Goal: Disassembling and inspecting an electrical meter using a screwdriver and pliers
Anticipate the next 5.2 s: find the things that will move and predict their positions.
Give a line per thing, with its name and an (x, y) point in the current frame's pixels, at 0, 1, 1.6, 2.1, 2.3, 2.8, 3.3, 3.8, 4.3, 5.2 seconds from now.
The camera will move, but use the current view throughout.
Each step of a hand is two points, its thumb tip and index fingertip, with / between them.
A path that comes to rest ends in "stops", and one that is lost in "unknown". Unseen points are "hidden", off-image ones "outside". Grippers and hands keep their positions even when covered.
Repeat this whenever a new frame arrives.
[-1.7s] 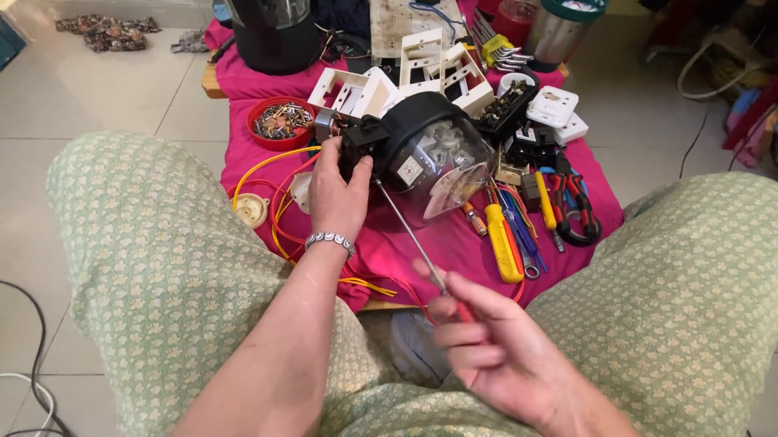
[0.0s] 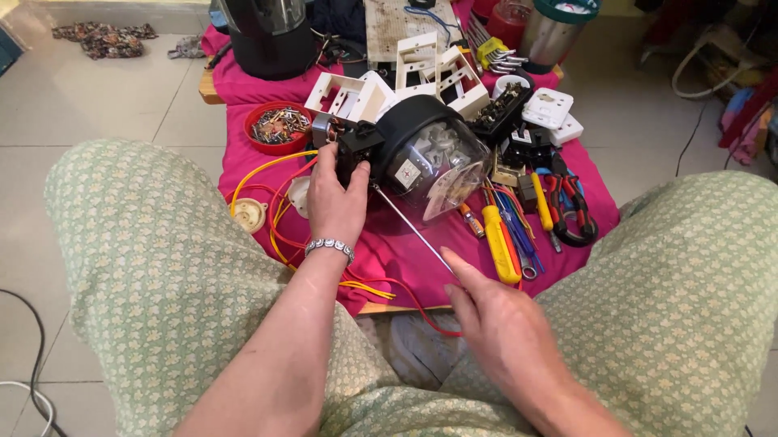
black electric meter with clear dome cover: (421, 155) (423, 159) (423, 159) (415, 155) (416, 155) (413, 151) (412, 151) (417, 150) (405, 144) (411, 149)
left hand: (363, 168)/(345, 154) (365, 169)/(348, 155) (368, 168)/(348, 152) (370, 169)/(349, 151) (371, 167)/(350, 150) (379, 182)/(370, 196) (380, 196)/(382, 205) (286, 169)/(283, 173) (277, 134)/(278, 145) (373, 139)/(372, 117)
right hand: (449, 291)/(446, 250) (456, 298)/(448, 251) (451, 283)/(441, 262) (395, 192)/(432, 114) (395, 192)/(425, 117) (395, 192)/(427, 119) (393, 191)/(424, 120) (395, 188)/(429, 119) (391, 188)/(421, 119) (395, 196)/(426, 121)

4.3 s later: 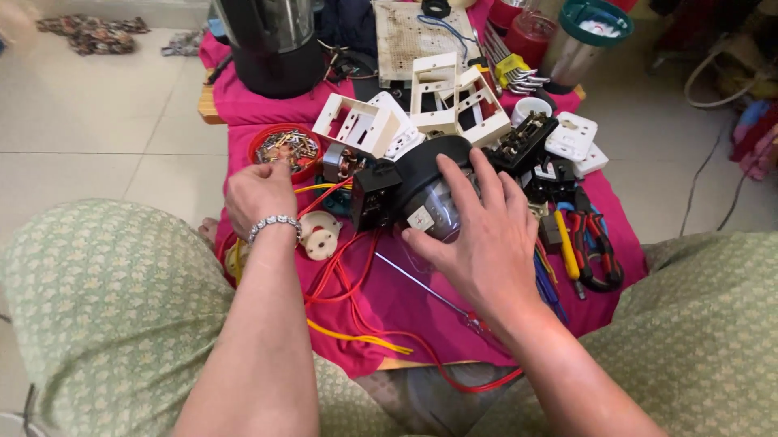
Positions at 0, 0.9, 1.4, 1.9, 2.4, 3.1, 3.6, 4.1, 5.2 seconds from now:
black electric meter with clear dome cover: (425, 191) (432, 196) (433, 193) (439, 198) (439, 203) (418, 204) (421, 210) stops
long screwdriver with red handle: (449, 305) (449, 305) (449, 305) (449, 305) (449, 305) (449, 305) (462, 313) (552, 278) (524, 286)
left hand: (280, 164)/(281, 175) (390, 186)/(389, 157) (381, 179)/(380, 164) (373, 172)/(382, 161) (362, 164)/(378, 159) (447, 251)/(436, 154) stops
right hand: (409, 240)/(445, 163) (413, 247)/(451, 166) (418, 238)/(480, 155) (500, 199)/(511, 214) (474, 211)/(501, 207) (491, 237)/(483, 220) (479, 332)/(484, 334) (575, 335)/(564, 288) (539, 326)/(532, 289)

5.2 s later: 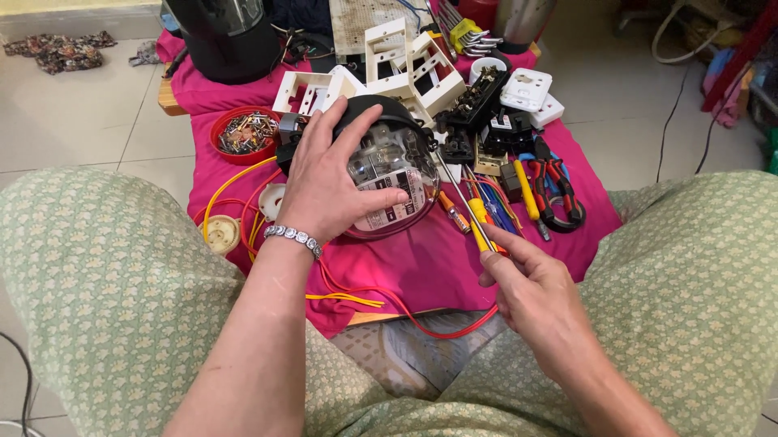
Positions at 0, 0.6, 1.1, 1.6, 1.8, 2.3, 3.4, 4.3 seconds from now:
long screwdriver with red handle: (481, 233) (481, 232) (487, 228) (486, 242) (486, 243) (484, 242) (458, 150) (457, 144)
right hand: (488, 259)/(484, 230) (501, 241)/(482, 240) (488, 255)/(489, 217) (495, 249)/(468, 245) (485, 256)/(474, 244) (488, 247)/(461, 250) (440, 147)/(440, 162) (439, 149)/(441, 162)

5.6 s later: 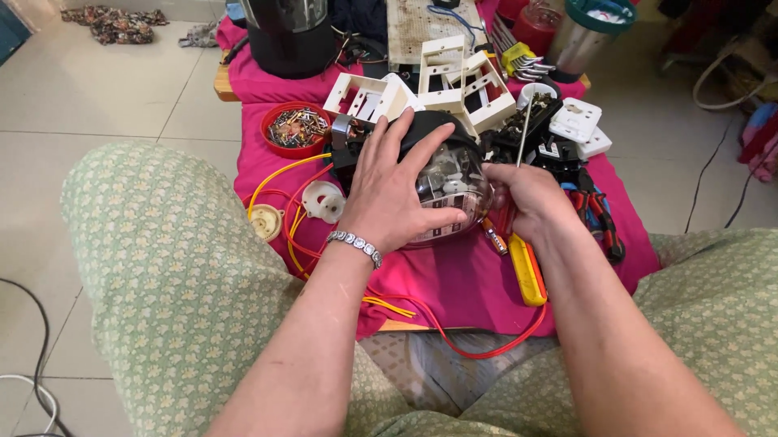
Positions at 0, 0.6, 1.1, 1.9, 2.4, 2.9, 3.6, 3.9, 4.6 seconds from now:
black electric meter with clear dome cover: (423, 175) (422, 175) (423, 172) (422, 159) (421, 160) (421, 158) stops
long screwdriver with red handle: (519, 164) (513, 164) (518, 163) (509, 161) (506, 155) (512, 157) (509, 161) (510, 159) (504, 158)

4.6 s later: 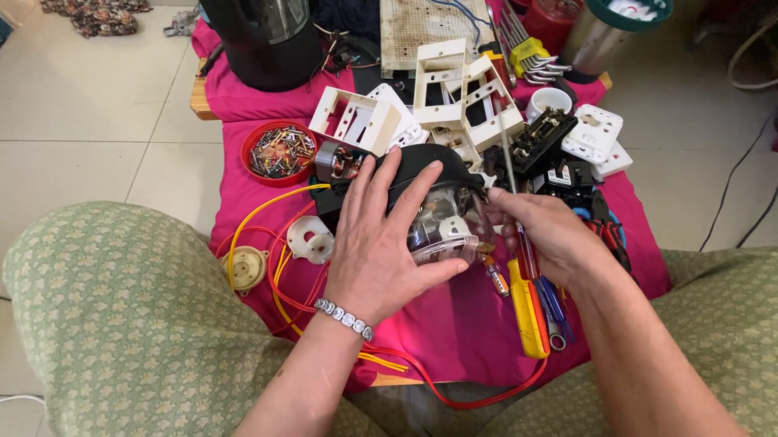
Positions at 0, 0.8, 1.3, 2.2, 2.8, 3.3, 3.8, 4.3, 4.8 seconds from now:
long screwdriver with red handle: (513, 194) (515, 190) (520, 191) (514, 190) (563, 319) (555, 309) (555, 308) (556, 309) (576, 305)
right hand: (494, 200)/(492, 215) (495, 198)/(491, 205) (493, 203)/(486, 209) (496, 202)/(493, 211) (577, 335)/(559, 297) (562, 331)/(543, 289) (562, 331)/(541, 291) (563, 330)/(543, 291) (599, 323)/(558, 297)

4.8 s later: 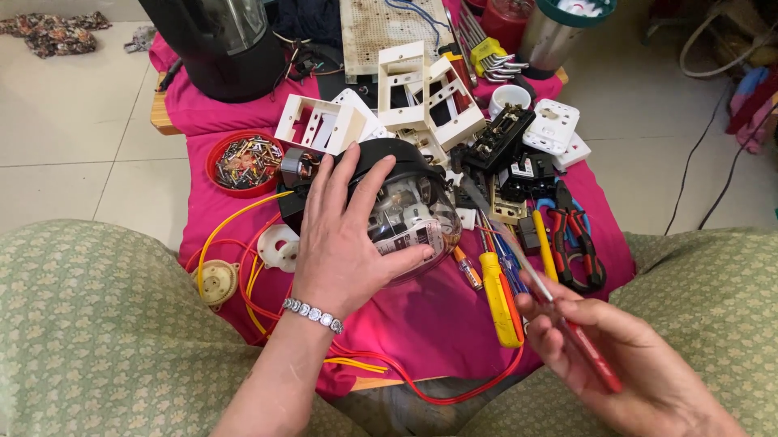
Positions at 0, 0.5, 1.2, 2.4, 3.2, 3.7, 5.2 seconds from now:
right hand: (564, 306)/(527, 285) (549, 318)/(523, 290) (551, 314)/(521, 285) (558, 312)/(520, 289) (557, 312)/(519, 290) (570, 303)/(532, 294) (563, 301)/(531, 290)

